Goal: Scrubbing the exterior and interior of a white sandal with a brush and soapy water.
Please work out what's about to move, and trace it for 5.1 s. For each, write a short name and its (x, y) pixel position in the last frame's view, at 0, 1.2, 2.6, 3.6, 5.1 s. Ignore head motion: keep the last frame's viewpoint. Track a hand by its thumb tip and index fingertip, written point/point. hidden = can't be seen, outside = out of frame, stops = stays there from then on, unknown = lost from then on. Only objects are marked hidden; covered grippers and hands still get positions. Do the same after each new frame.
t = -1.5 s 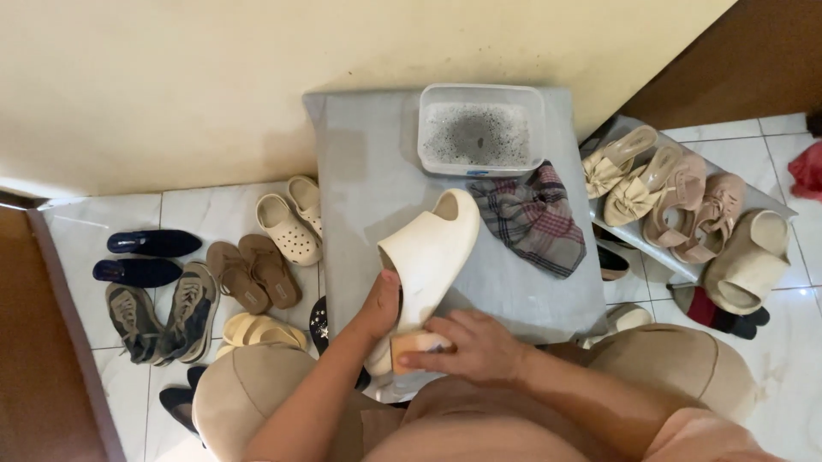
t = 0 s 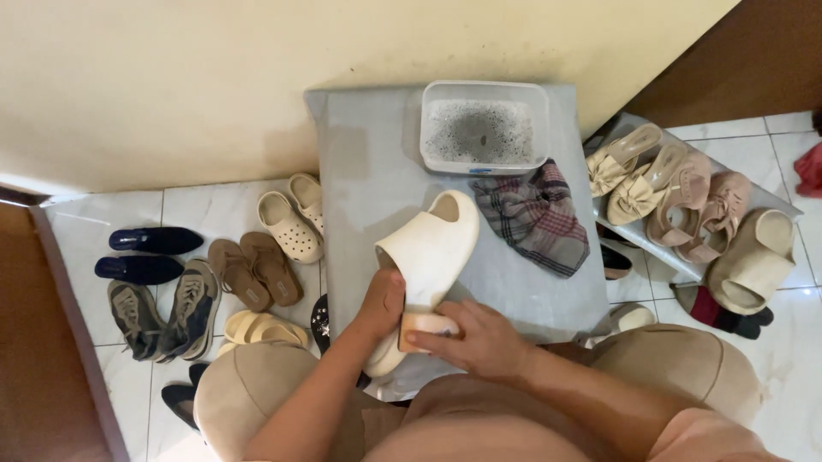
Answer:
white slide sandal: (421, 273) (420, 273) (415, 289) stops
wooden scrub brush: (424, 331) (500, 216) (483, 228) (499, 229) (479, 221)
left hand: (398, 260)/(415, 299) (436, 322)/(407, 311) (453, 335)/(417, 299) (457, 324)/(423, 285) (453, 323)/(424, 282)
right hand: (431, 347)/(411, 337) (499, 247)/(492, 213) (490, 240)/(490, 212) (500, 241)/(510, 218) (481, 233)/(487, 203)

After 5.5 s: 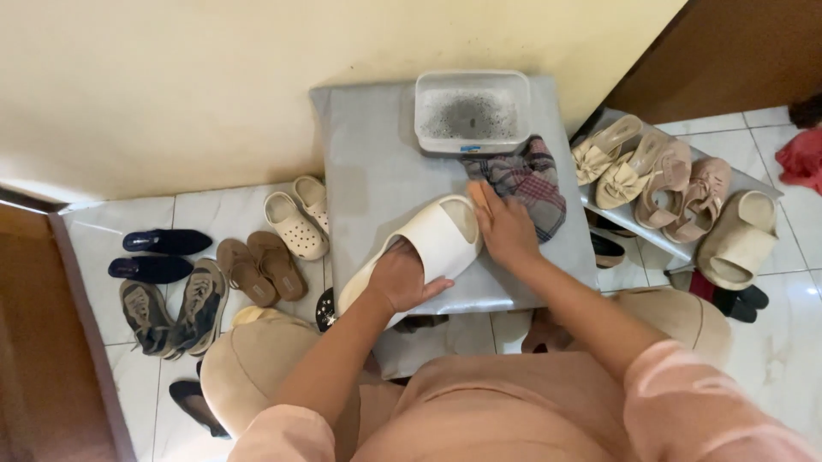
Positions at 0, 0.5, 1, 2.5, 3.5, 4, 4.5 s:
white slide sandal: (414, 257) (417, 257) (415, 258) (419, 257) (419, 250) (418, 239) (421, 251)
wooden scrub brush: (478, 196) (454, 186) (473, 219) (486, 233) (510, 267) (509, 249) (465, 280)
left hand: (452, 282)/(425, 247) (450, 278)/(426, 247) (450, 280)/(426, 253) (447, 277)/(431, 249) (452, 260)/(427, 240) (436, 215)/(428, 229) (383, 224)/(385, 207)
right hand: (480, 208)/(485, 184) (447, 179)/(453, 181) (468, 244)/(472, 211) (482, 257)/(485, 226) (521, 284)/(520, 254) (512, 269)/(516, 242) (470, 304)/(461, 277)

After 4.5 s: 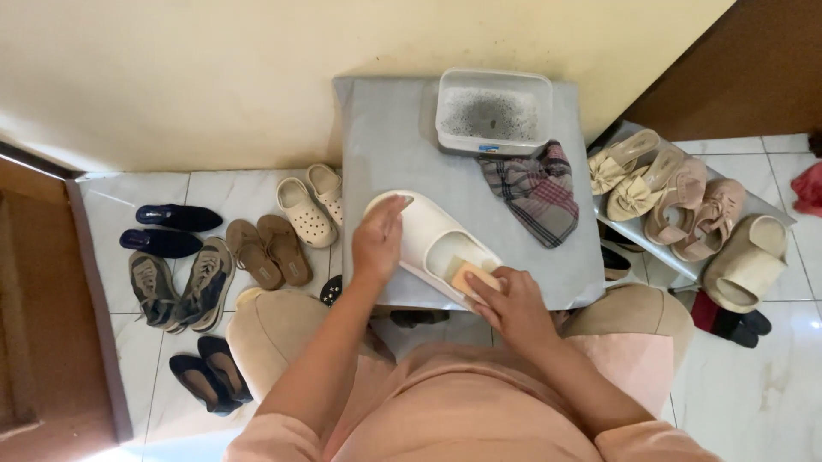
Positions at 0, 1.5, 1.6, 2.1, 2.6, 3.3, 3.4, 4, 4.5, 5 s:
wooden scrub brush: (474, 281) (456, 257) (479, 276) (480, 273) (459, 257) (462, 261) (459, 248) (470, 249) (476, 249) (467, 250)
left hand: (398, 218)/(402, 202) (378, 205)/(387, 191) stops
right hand: (477, 305)/(470, 277) (458, 282)/(449, 255) (483, 300)/(472, 275) (480, 297)/(474, 271) (456, 280)/(446, 253) (462, 286)/(451, 260) (453, 271)/(444, 243) (465, 270)/(460, 243) (472, 271)/(467, 245) (464, 274)/(456, 248)

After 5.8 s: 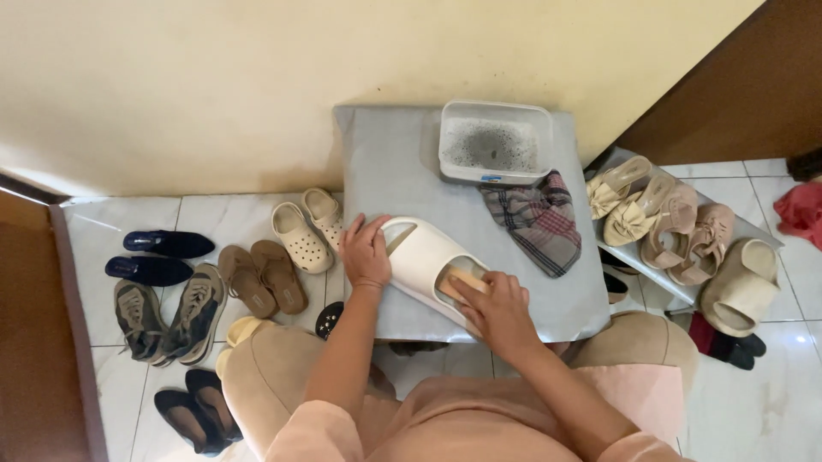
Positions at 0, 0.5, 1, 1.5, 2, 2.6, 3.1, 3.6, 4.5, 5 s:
wooden scrub brush: (464, 284) (507, 253) (444, 268) (460, 251) (470, 260) (465, 272) (465, 278) (461, 278) (477, 289) (469, 280)
right hand: (463, 309)/(453, 283) (510, 274)/(515, 242) (440, 298)/(437, 268) (457, 274)/(465, 239) (468, 287)/(467, 251) (457, 296)/(453, 271) (465, 302)/(452, 275) (451, 301)/(448, 285) (473, 316)/(470, 288) (467, 303)/(459, 274)

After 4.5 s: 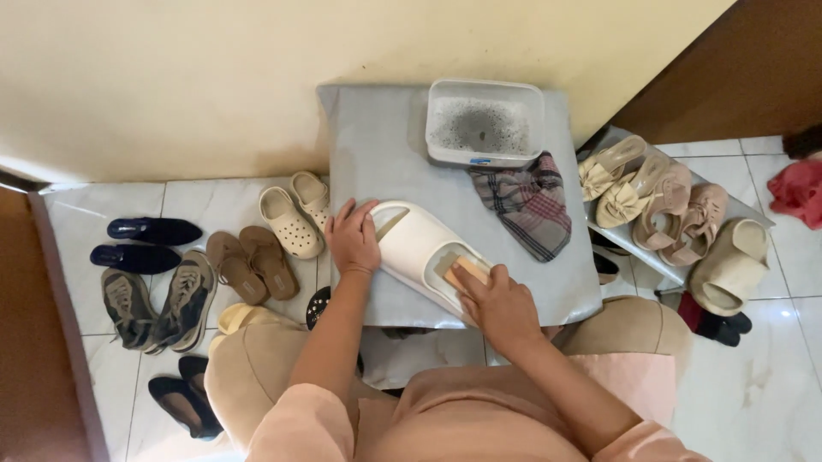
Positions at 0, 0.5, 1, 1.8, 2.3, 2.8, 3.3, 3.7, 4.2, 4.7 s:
white slide sandal: (434, 259) (433, 258) (434, 256) (435, 260) (437, 259) (437, 263) (421, 271) (427, 264) (422, 251) (420, 246)
wooden scrub brush: (466, 273) (458, 264) (453, 251) (479, 282) (492, 280) (575, 257) (565, 246) (470, 219) (448, 223) (441, 235)
left hand: (368, 217)/(377, 203) (367, 216)/(376, 203) (366, 216)/(376, 203) (368, 215)/(378, 203) (368, 210)/(378, 200) (433, 258)/(409, 212) (410, 238)/(430, 215) (411, 238)/(436, 239) (402, 212)/(450, 212) (395, 211)/(447, 203)
right hand: (461, 300)/(459, 272) (455, 287)/(448, 258) (441, 274)/(447, 260) (483, 311)/(469, 280) (492, 304)/(486, 276) (589, 252)/(584, 233) (572, 240)/(570, 221) (476, 242)/(473, 207) (449, 252)/(445, 218) (440, 267)/(437, 229)

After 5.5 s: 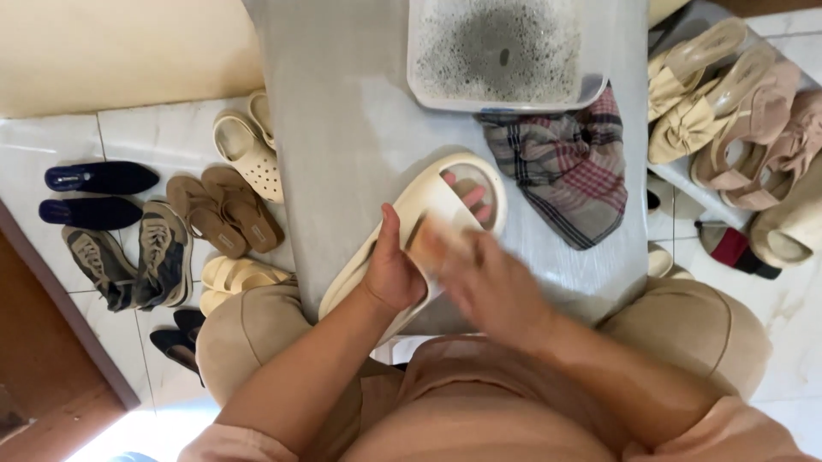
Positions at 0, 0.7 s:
white slide sandal: (414, 249) (393, 236)
wooden scrub brush: (437, 244) (508, 188)
left hand: (382, 197)/(458, 177) (469, 295)/(441, 235)
right hand: (438, 278)/(438, 251) (509, 230)/(525, 163)

